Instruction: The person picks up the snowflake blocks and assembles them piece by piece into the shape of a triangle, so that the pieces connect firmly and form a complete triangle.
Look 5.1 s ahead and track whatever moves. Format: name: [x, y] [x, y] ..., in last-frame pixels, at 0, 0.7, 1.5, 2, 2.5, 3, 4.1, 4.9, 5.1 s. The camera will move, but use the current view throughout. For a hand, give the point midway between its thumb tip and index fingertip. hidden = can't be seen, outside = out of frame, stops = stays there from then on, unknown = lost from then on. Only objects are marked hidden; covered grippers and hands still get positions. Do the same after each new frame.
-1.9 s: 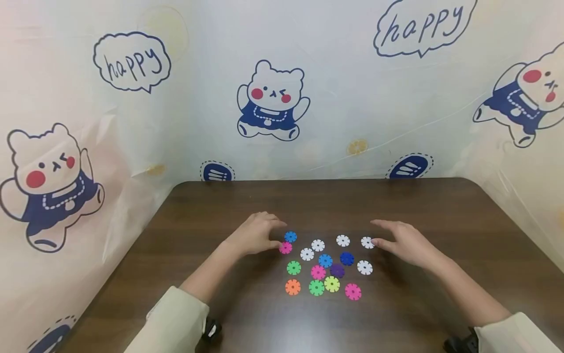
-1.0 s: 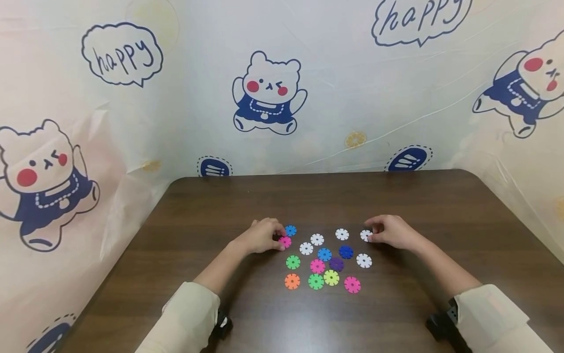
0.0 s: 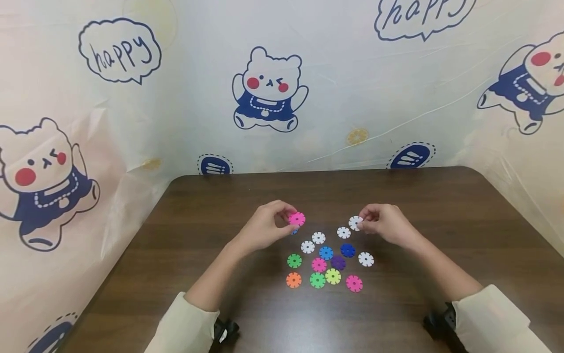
pink snowflake block: [297, 220] [315, 238] [319, 243] [317, 244] [315, 247] [316, 244] [297, 226] [301, 232] [303, 234]
white snowflake block: [356, 223] [335, 238] [334, 240] [333, 241] [329, 244] [329, 241] [313, 222] [316, 229] [318, 232]
white snowflake block: [366, 259] [366, 259] [366, 259] [366, 259] [366, 259] [366, 259] [365, 256] [358, 239] [352, 234]
left hand: [288, 223] [308, 243] [314, 245] [315, 247] [312, 247] [319, 248] [301, 227] [304, 234] [306, 236]
right hand: [352, 226] [332, 241] [330, 244] [327, 245] [322, 247] [328, 245] [358, 260] [353, 238] [348, 235]

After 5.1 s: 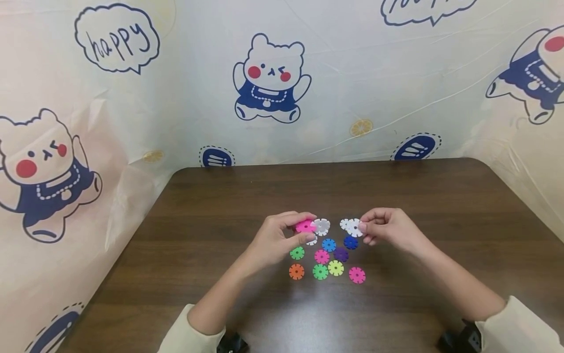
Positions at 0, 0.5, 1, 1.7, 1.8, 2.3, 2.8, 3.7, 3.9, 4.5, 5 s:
pink snowflake block: [306, 227] [311, 230] [310, 231] [312, 235] [312, 234] [310, 233] [300, 227] [297, 220] [297, 220] [299, 221] [301, 227]
white snowflake block: [321, 226] [326, 229] [324, 230] [322, 232] [322, 231] [320, 231] [313, 225] [310, 215] [310, 215] [311, 217] [312, 223]
white snowflake block: [355, 227] [345, 226] [341, 230] [338, 231] [338, 231] [333, 232] [326, 225] [324, 213] [323, 213] [325, 216] [327, 222]
dark blue snowflake block: [351, 242] [351, 242] [351, 242] [351, 242] [351, 242] [351, 242] [351, 242] [350, 242] [353, 242] [349, 217] [344, 220]
left hand: [308, 230] [314, 233] [313, 233] [314, 238] [314, 238] [314, 238] [303, 228] [298, 218] [298, 218] [299, 221] [302, 226]
right hand: [351, 228] [343, 228] [338, 232] [335, 232] [335, 232] [331, 234] [340, 224] [345, 242] [348, 238] [348, 217] [343, 220]

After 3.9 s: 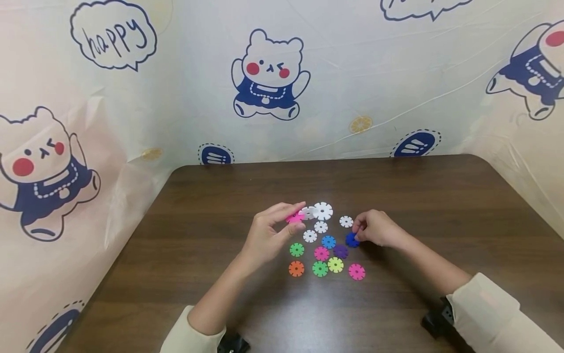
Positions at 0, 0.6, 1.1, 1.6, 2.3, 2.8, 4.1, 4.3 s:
pink snowflake block: [296, 218] [298, 219] [301, 224] [301, 226] [297, 223] [295, 215] [283, 211] [283, 212]
white snowflake block: [309, 213] [310, 215] [311, 220] [312, 222] [309, 221] [311, 215] [298, 214] [298, 214]
white snowflake block: [323, 211] [325, 214] [326, 219] [325, 222] [322, 222] [324, 218] [312, 217] [313, 218]
dark blue snowflake block: [352, 239] [348, 214] [343, 217] [340, 219] [336, 219] [337, 217] [326, 218] [326, 219]
left hand: [297, 216] [299, 219] [301, 224] [302, 227] [299, 222] [298, 216] [317, 223] [313, 224]
right hand: [347, 235] [348, 214] [342, 218] [338, 221] [334, 222] [337, 219] [326, 221] [326, 222]

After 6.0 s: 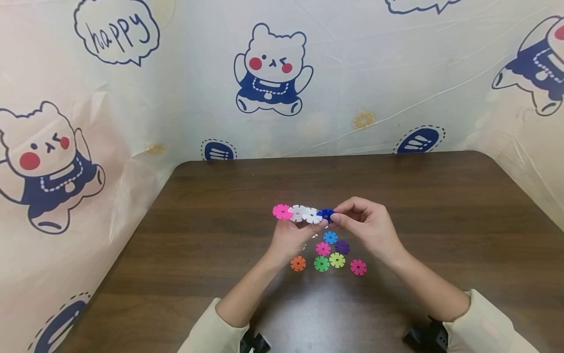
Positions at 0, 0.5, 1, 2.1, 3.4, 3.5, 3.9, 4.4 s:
pink snowflake block: [282, 212] [275, 209] [272, 207] stops
white snowflake block: [298, 213] [290, 210] [288, 208] stops
white snowflake block: [313, 216] [304, 213] [302, 211] [300, 208] stops
dark blue snowflake block: [326, 215] [320, 212] [318, 210] [315, 208] stops
white snowflake block: hidden [348, 217] [347, 218] [349, 221] [349, 203] [347, 204] [338, 208] [334, 211]
left hand: [317, 219] [310, 218] [307, 216] [306, 212] stops
right hand: [326, 217] [336, 204] [339, 218] [343, 218] [345, 204] [344, 204] [334, 211] [331, 214]

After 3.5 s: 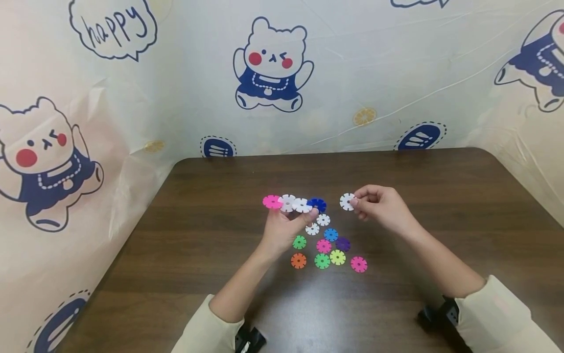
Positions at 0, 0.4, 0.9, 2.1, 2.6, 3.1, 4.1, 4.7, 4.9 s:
pink snowflake block: [272, 202] [273, 202] [273, 202] [284, 197] [284, 196] [275, 196] [276, 211] stops
white snowflake block: [288, 203] [288, 203] [287, 202] [298, 202] [298, 201] [289, 198] [291, 210] stops
white snowflake block: [348, 202] [339, 206] [335, 209] [339, 202] [338, 204] [334, 208] stops
right hand: [344, 202] [335, 208] [331, 212] [335, 203] [334, 205] [330, 213] stops

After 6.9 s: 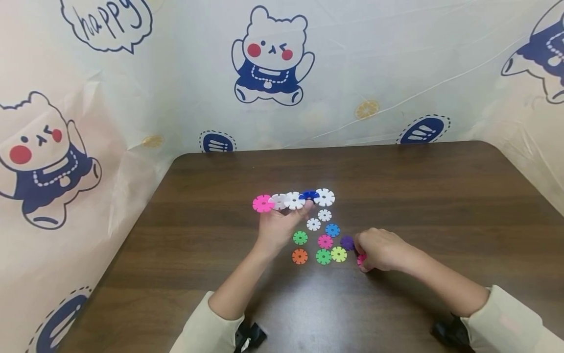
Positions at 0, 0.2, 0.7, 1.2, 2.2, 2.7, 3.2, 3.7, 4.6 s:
pink snowflake block: [264, 204] [264, 204] [264, 204] [269, 205] [268, 213] [268, 203] [269, 193] [281, 151] [286, 133]
white snowflake block: [279, 201] [280, 202] [280, 202] [285, 204] [283, 212] [284, 205] [285, 198] [292, 162] [291, 147]
white snowflake block: [295, 200] [295, 201] [295, 201] [300, 204] [299, 213] [300, 208] [300, 204] [303, 176] [297, 166]
dark blue snowflake block: [308, 196] [309, 196] [310, 196] [315, 200] [313, 209] [314, 207] [314, 204] [313, 185] [303, 176]
white snowflake block: [324, 197] [325, 198] [324, 198] [330, 203] [328, 212] [327, 212] [325, 212] [321, 197] [308, 192]
pink snowflake block: [361, 260] [361, 245] [349, 207] [347, 202] [342, 210] [340, 210] [339, 213] [331, 205] [314, 202]
left hand: [304, 202] [304, 202] [304, 203] [307, 207] [309, 218] [304, 212] [304, 209] [317, 207] [303, 203]
right hand: [354, 264] [351, 252] [345, 210] [342, 203] [336, 214] [335, 214] [335, 216] [328, 207] [327, 208]

